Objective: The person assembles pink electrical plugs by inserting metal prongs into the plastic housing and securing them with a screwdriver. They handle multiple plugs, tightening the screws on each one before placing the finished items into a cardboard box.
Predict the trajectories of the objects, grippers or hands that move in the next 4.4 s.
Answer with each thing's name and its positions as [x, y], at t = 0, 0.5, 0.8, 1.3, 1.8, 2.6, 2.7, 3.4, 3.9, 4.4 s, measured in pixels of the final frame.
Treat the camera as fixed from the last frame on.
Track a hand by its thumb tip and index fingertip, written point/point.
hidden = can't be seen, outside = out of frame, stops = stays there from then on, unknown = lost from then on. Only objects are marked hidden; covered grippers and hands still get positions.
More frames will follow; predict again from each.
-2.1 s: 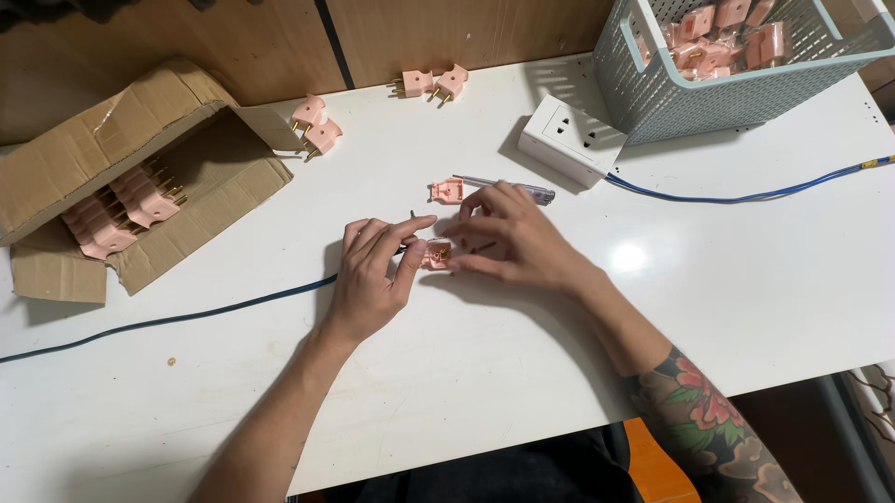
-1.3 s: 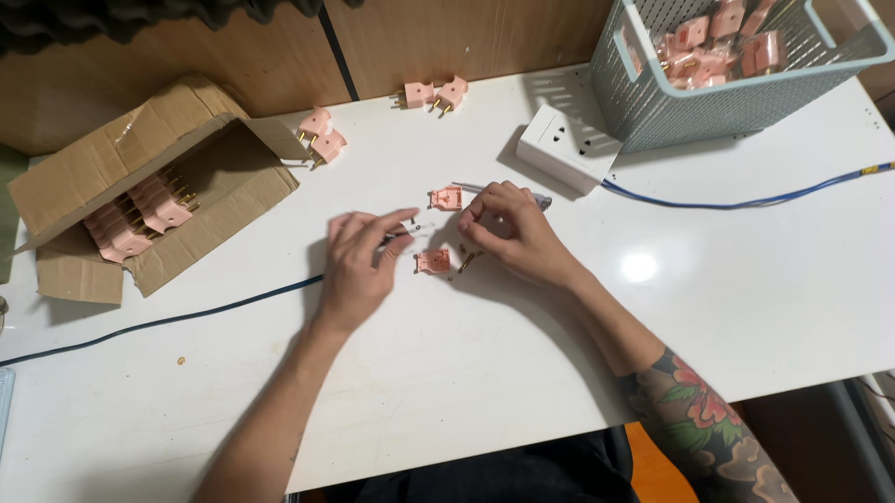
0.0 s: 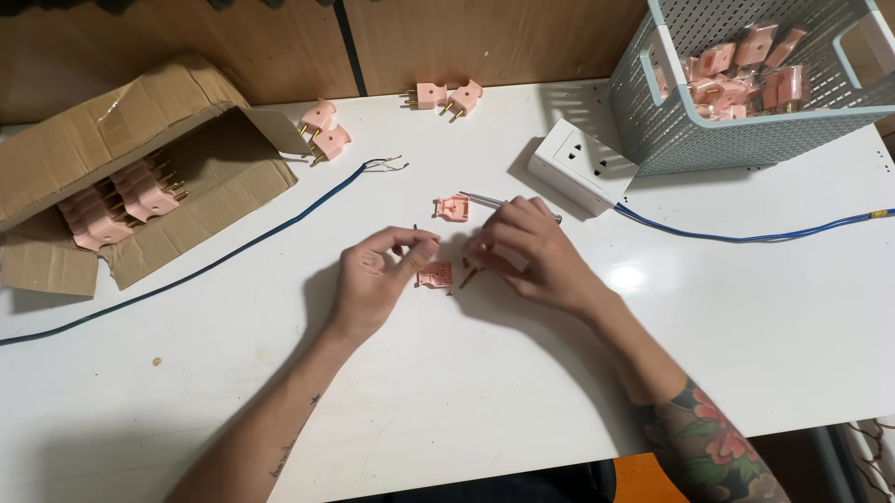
pink plug housing half: [435, 275] [435, 275] [435, 275] [435, 275] [434, 273] [431, 277] [431, 277] [418, 271] [415, 272] [403, 274]
brass plug prong: [435, 239] [435, 247] [446, 256] [452, 260] [449, 262] [444, 268] [444, 268] [436, 259] [441, 264] hidden
left hand: [437, 249]/[437, 242] [435, 249]/[439, 243] [442, 258]/[443, 253] [447, 269]/[448, 254] [444, 290]/[440, 234] [440, 294]/[439, 242] [439, 294]/[438, 242] [425, 284]/[425, 234] [441, 275]/[439, 275] [435, 268]/[439, 271]
right hand: [468, 262]/[468, 252] [471, 269]/[472, 262] [474, 257]/[465, 249] [461, 263]/[455, 255] [455, 265]/[454, 257] [463, 270]/[457, 265] [464, 271]/[456, 268] [449, 306]/[448, 289] [455, 268]/[450, 264] [445, 268]/[436, 257]

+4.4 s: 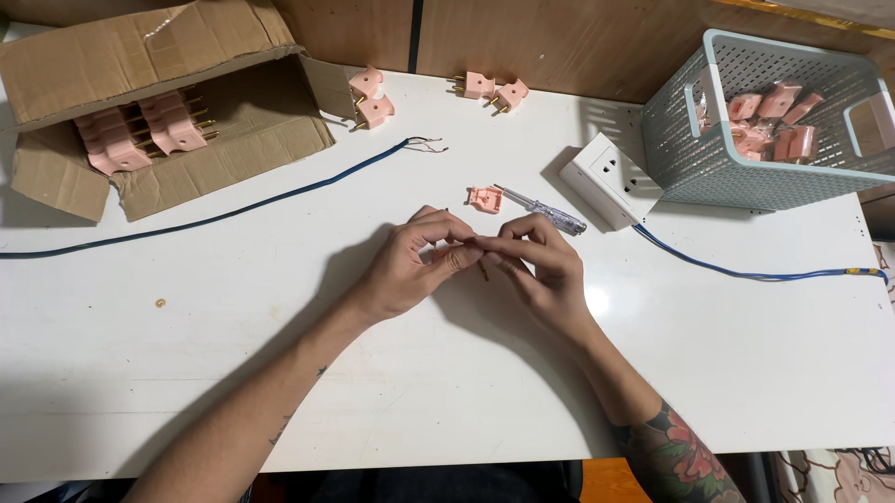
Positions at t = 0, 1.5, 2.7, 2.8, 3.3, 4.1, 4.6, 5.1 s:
clear-handled screwdriver: [541, 210] [541, 210] [541, 210] [543, 209] [555, 198] [520, 240] [516, 241] [508, 243]
left hand: [483, 251]/[484, 255] [448, 283]/[453, 238] [452, 284]/[455, 240] [452, 285]/[456, 240] [457, 282]/[458, 251] [464, 283]/[459, 260] stops
right hand: [486, 254]/[482, 242] [456, 264]/[467, 258] [508, 230]/[508, 214] [531, 217]/[541, 196] [543, 203]/[552, 192] [517, 244]/[521, 213] [509, 248]/[515, 219] [501, 250]/[517, 202]

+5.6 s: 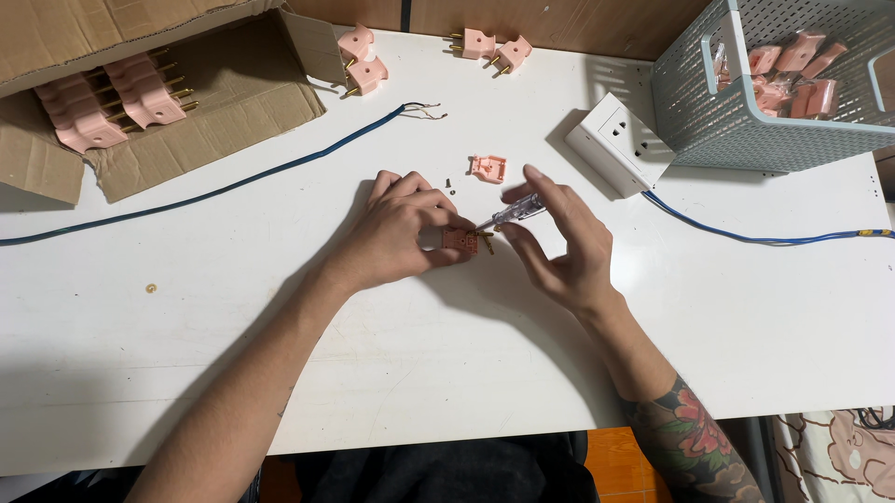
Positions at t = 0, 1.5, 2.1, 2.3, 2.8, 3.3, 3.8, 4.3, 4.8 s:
clear-handled screwdriver: [510, 214] [505, 218] [503, 218] [496, 219] [495, 218] [505, 217] [509, 215] [548, 155] [543, 158]
left hand: [468, 257]/[460, 237] [464, 259]/[463, 241] [465, 260]/[463, 240] [466, 259]/[459, 238] [466, 260]/[461, 239] [465, 258]/[462, 239] [469, 259]/[462, 241] [467, 252]/[466, 229] [454, 245]/[460, 202]
right hand: [504, 222]/[529, 166] [496, 224]/[514, 193] [493, 222]/[508, 196] [507, 220]/[498, 192] [505, 226]/[498, 189] [495, 217]/[505, 192] [520, 211]/[522, 184] [557, 178]/[571, 156] [492, 251]/[500, 233]

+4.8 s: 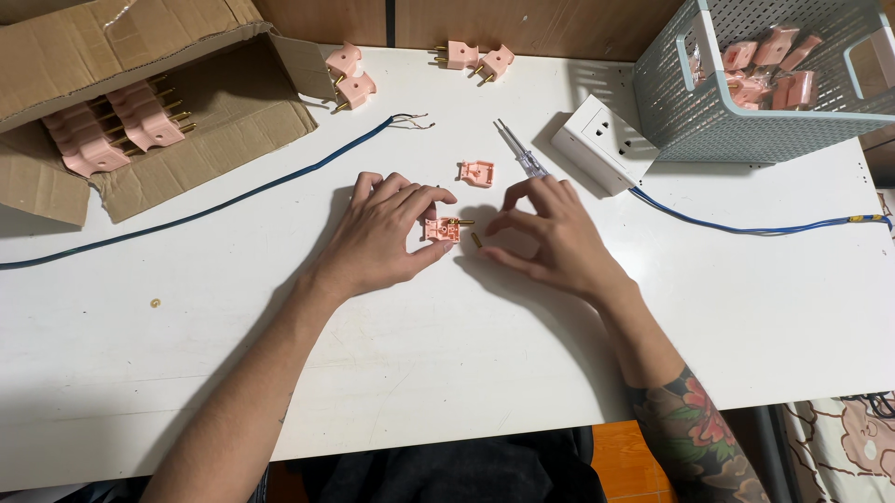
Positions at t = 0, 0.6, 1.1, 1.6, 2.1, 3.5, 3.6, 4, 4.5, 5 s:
pink plug housing half: [442, 229] [439, 227] [449, 230] [461, 232] [461, 232] [461, 232] [461, 232] [461, 232] [461, 232] [450, 230]
brass plug prong: [477, 240] [496, 225] [497, 215] [499, 202] [498, 205] [497, 206] [497, 206] [497, 207] [490, 214] [476, 231]
left hand: [446, 247]/[450, 206] [461, 232]/[461, 212] [498, 233]/[495, 230] [472, 201]/[473, 192] [474, 207]/[474, 184] [471, 207]/[476, 197] [472, 208]/[477, 198] [470, 210]/[474, 201] [470, 217]/[474, 212] [456, 239]/[455, 233]
right hand: [483, 252]/[490, 234] [509, 225]/[506, 215] [528, 197]/[526, 182] [492, 216]/[496, 199] [492, 213]/[498, 199] [494, 209]/[505, 203] [494, 212]/[505, 205] [490, 213]/[501, 204] [480, 224]/[486, 214] [474, 241]/[470, 236]

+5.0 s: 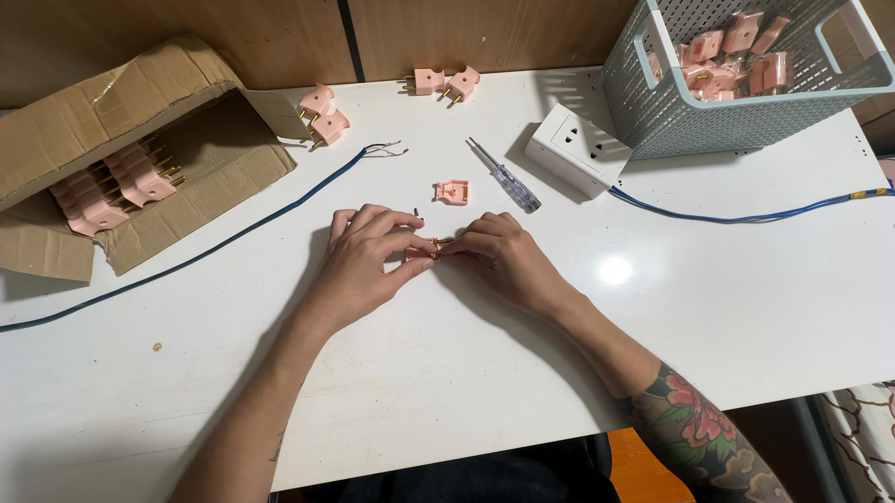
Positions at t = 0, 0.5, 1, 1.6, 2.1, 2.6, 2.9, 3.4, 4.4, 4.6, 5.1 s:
clear-handled screwdriver: [503, 176] [503, 176] [503, 176] [502, 182] [500, 190] [482, 225] [468, 229] [450, 235] [445, 237] [438, 236] [409, 238]
left hand: [429, 259]/[429, 253] [431, 264]/[426, 258] [426, 261]/[427, 250] [443, 276]/[453, 251] unknown
right hand: [448, 259]/[445, 254] [451, 262]/[445, 257] [452, 260]/[448, 258] [515, 201]/[522, 186] [519, 184]/[520, 166] [484, 226]/[479, 197] [473, 231]/[467, 187] [469, 234]/[459, 186] [466, 237]/[460, 191] [449, 245]/[447, 205] [438, 229]/[421, 199]

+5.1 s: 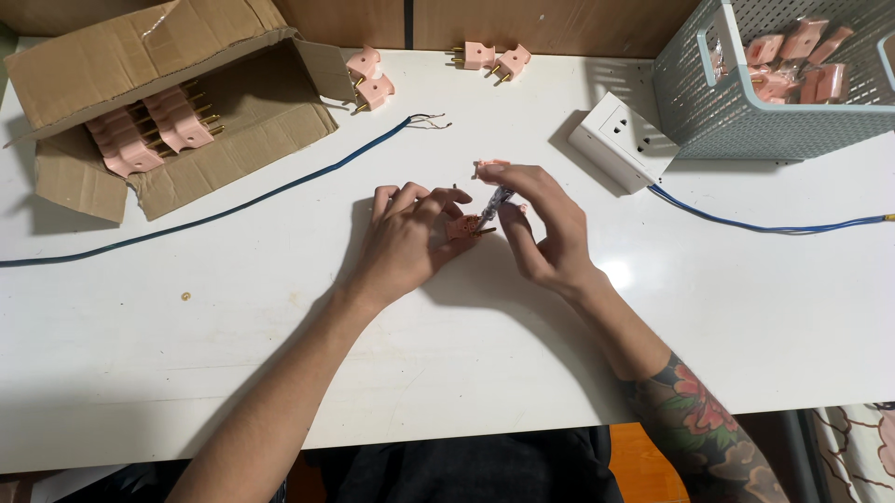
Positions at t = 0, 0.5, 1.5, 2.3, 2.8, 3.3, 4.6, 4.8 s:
clear-handled screwdriver: [494, 204] [491, 207] [493, 211] [496, 210] [577, 151] [554, 170] stops
small pink plug insert: [522, 210] [522, 210] [522, 210] [522, 210] [522, 210] [522, 210] [478, 232] [480, 230]
left hand: [475, 240]/[466, 202] [475, 241]/[465, 201] [474, 240]/[467, 202] [473, 242]/[466, 205] [474, 240]/[479, 233] [474, 241]/[486, 233] [464, 249]/[474, 179] [469, 252]/[477, 188]
right hand: [497, 204]/[488, 170] [481, 216]/[477, 188] [491, 212]/[485, 186] [486, 215]/[484, 189] [577, 157]/[600, 157] [562, 179]/[567, 158] [475, 247]/[473, 217] [487, 240]/[484, 202]

